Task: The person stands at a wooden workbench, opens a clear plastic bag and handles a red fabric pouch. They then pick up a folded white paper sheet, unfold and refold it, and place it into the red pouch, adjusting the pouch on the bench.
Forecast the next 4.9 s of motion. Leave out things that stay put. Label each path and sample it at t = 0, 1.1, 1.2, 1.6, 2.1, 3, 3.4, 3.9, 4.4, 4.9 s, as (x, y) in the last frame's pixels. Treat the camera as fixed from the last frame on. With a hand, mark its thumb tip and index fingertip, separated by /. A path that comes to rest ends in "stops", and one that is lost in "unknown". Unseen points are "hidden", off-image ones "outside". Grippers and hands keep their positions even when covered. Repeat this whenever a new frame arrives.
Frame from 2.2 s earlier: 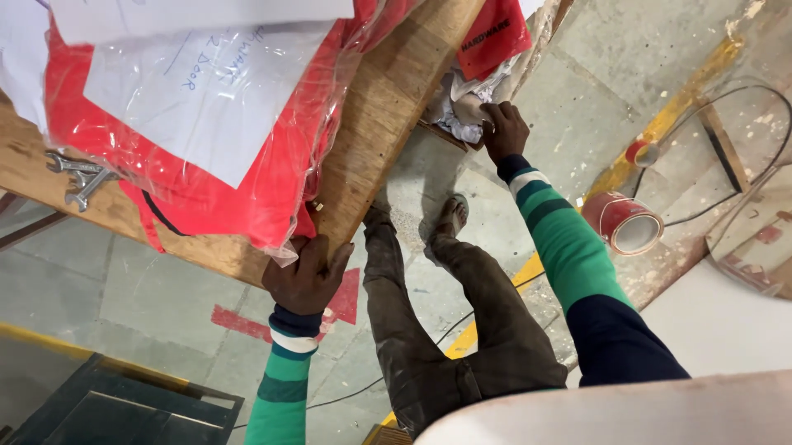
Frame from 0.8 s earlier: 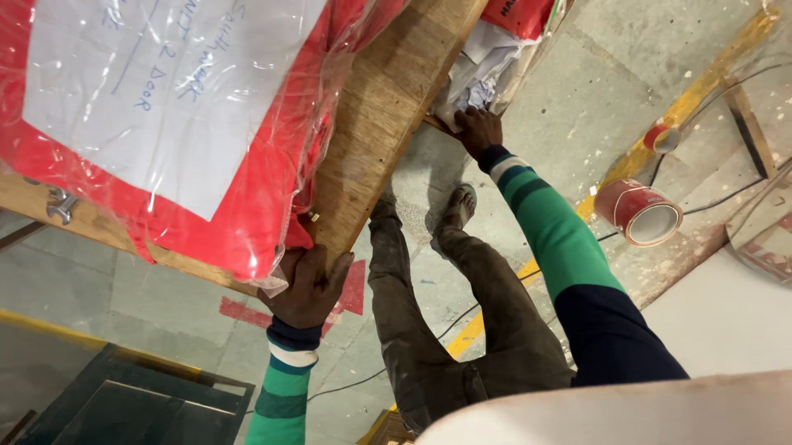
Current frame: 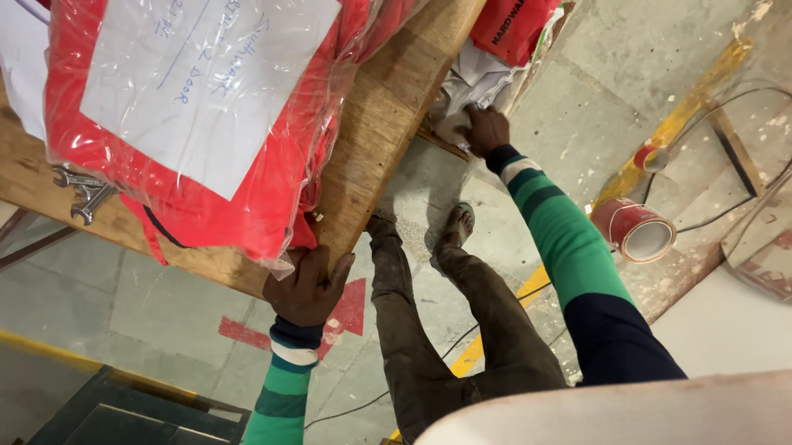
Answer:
red fabric hardware pouch: (235, 237) (235, 237) (235, 237) (235, 237) (235, 237) (235, 237) (235, 237) (235, 259) (161, 334) outside
left hand: (349, 250)/(324, 253) (340, 264)/(353, 252) (337, 265)/(355, 254) (371, 256)/(345, 258) (381, 283)/(353, 276) outside (292, 362)/(287, 345) (261, 367)/(264, 353) (221, 360)/(228, 342) outside/(119, 418)
right hand: (454, 133)/(461, 114) (437, 130)/(444, 129) (438, 128)/(446, 131) (459, 147)/(456, 139) (459, 248)/(453, 240) (332, 392)/(315, 352) (301, 348)/(289, 317) (288, 238)/(321, 211) (221, 304)/(229, 273) (188, 412)/(173, 375)

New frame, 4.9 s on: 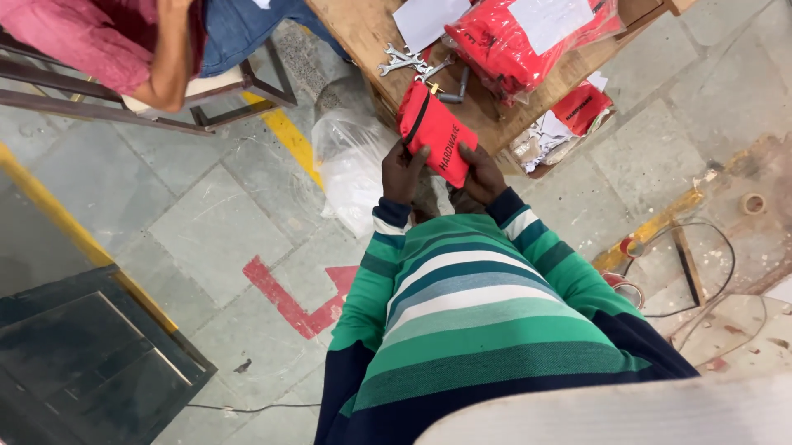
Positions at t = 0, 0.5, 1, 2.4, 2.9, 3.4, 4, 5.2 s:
red fabric hardware pouch: (437, 133) (439, 167) (423, 158) (413, 140) (425, 142) (416, 147) (413, 160) (421, 161)
left hand: (426, 148)/(422, 134) (438, 167)/(433, 137) (429, 170)/(425, 141) (418, 159)/(411, 158) (424, 166)/(421, 160) (413, 156)/(419, 166) (386, 156)/(388, 170) (409, 147)/(408, 163)
right hand: (465, 142)/(451, 130) (450, 149)/(446, 123) (429, 163)/(434, 153) (422, 163)/(425, 155) (429, 162)/(428, 155) (422, 167)/(423, 156) (446, 142)/(448, 133) (436, 152)/(436, 130)

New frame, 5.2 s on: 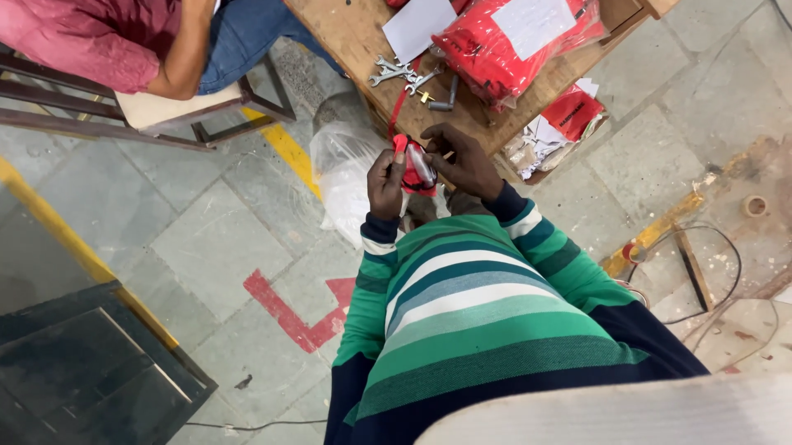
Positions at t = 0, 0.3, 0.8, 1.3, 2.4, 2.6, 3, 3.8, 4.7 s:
red fabric hardware pouch: (413, 168) (409, 169) (412, 170) (410, 171) (408, 168) (416, 160) (460, 115) (489, 91) (489, 91)
printed leaflet in clear plastic sleeve: (421, 163) (419, 164) (422, 160) (434, 150) (512, 109) (538, 107) (575, 122) (494, 137) (413, 165)
left hand: (401, 155)/(402, 170) (396, 157)/(393, 173) (411, 158)/(407, 169) (406, 159)/(403, 167) (397, 156)/(395, 166) (404, 146)/(403, 158) (451, 102)/(444, 116) (446, 142)/(455, 130) (379, 185)/(371, 169)
right hand: (427, 159)/(427, 138) (431, 160)/(426, 145) (425, 168)/(434, 160) (449, 141)/(453, 139) (563, 94)/(573, 109) (593, 97)/(599, 111) (631, 120)/(635, 135) (542, 120)/(550, 124) (436, 160)/(433, 141)

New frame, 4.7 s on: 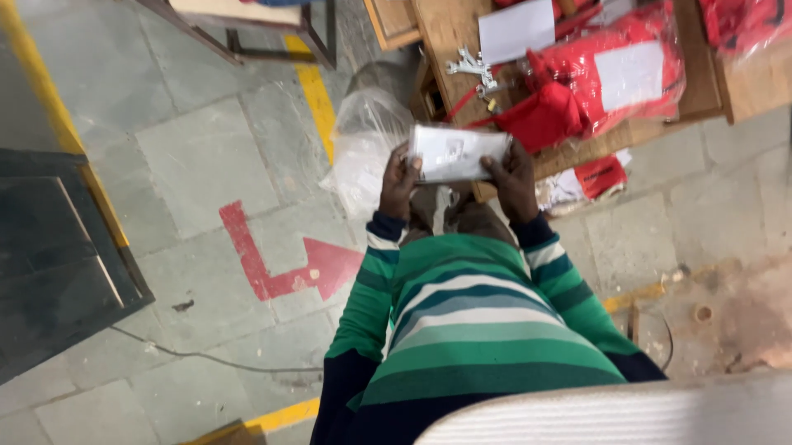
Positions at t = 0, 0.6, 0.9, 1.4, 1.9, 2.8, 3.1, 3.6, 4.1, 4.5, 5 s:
printed leaflet in clear plastic sleeve: (459, 155) (484, 168) (527, 161) (467, 198) (470, 163) (476, 162) (484, 172) (476, 171) (371, 225) hidden hidden
clear plastic bag: (364, 148) (364, 148) (364, 148) (364, 148) (364, 148) (373, 125) (385, 147) (371, 214) (353, 245) (365, 221) (378, 168)
left hand: (418, 161)/(415, 142) (453, 185)/(455, 153) (477, 229)/(478, 217) (442, 247)/(444, 241) (419, 180)/(418, 179) (421, 118)/(411, 114) (419, 180)/(420, 177) (422, 249)/(422, 255) (420, 244)/(420, 255) (417, 229)/(410, 234) (410, 144)/(392, 147)
right hand: (485, 158)/(488, 139) (520, 194)/(526, 185) (551, 181)/(562, 171) (488, 201)/(495, 189) (492, 152)/(502, 136) (496, 160)/(508, 150) (504, 167)/(516, 157) (490, 163)/(499, 148) (379, 224)/(368, 208) (442, 210)/(438, 194) (491, 200)/(494, 186)

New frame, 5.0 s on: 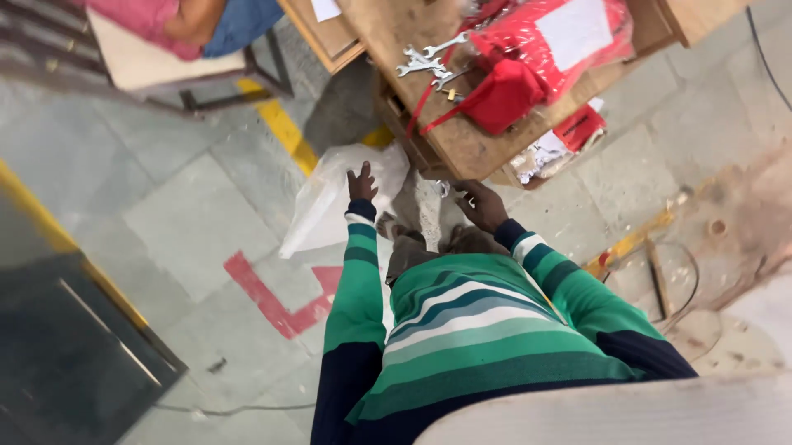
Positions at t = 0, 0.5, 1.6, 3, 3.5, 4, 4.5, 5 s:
red fabric hardware pouch: (501, 96) (500, 91) (461, 124) (469, 131) (465, 129) (459, 128) (480, 103) (480, 112)
clear plastic bag: (337, 200) (347, 180) stops
folded white paper sheet: hidden hidden hidden (466, 131) (468, 129) (483, 113) (546, 83) (541, 83)
left hand: (366, 162)/(351, 169) (381, 178)/(373, 177) (450, 127)/(448, 134) (452, 133)/(453, 135) (453, 133)/(453, 138) (454, 128)/(453, 137) (476, 106)/(472, 94) (470, 122)/(466, 111)
right hand: (457, 201)/(456, 186) (516, 89)/(530, 61) (486, 122)/(483, 112) (488, 125)/(485, 114) (475, 139)/(479, 131) (494, 118)/(496, 118) (584, 89)/(584, 90) (582, 90)/(580, 95)

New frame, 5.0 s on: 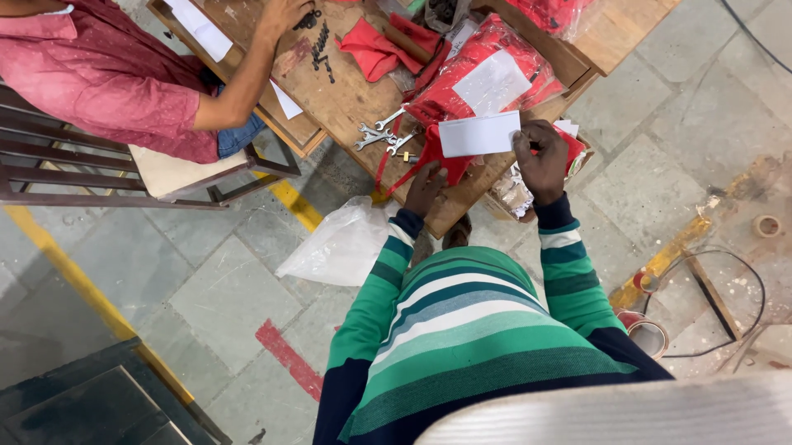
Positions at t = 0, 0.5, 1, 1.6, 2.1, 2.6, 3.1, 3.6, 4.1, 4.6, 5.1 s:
folded white paper sheet: (479, 135) (467, 134) (466, 137) (464, 140) (466, 138) (465, 138) (464, 136) (451, 132) (404, 151) (401, 168) (400, 165)
left hand: (443, 173)/(441, 163) (436, 178)/(437, 170) (436, 180)/(437, 173) (436, 184)/(438, 179) (437, 186)/(439, 182) (434, 189)/(437, 180) (434, 188)/(437, 183) (420, 184)/(423, 174) (377, 163)/(383, 134) (403, 168)/(388, 138) (383, 167)/(400, 150)
right hand: (517, 135)/(518, 138) (506, 133)/(507, 137) (504, 135)/(505, 141) (501, 138)/(503, 138) (504, 136)/(503, 137) (504, 137)/(504, 139) (504, 135)/(502, 136) (492, 132)/(491, 134) (452, 170)/(443, 160) (429, 202)/(427, 168) (414, 201)/(416, 167)

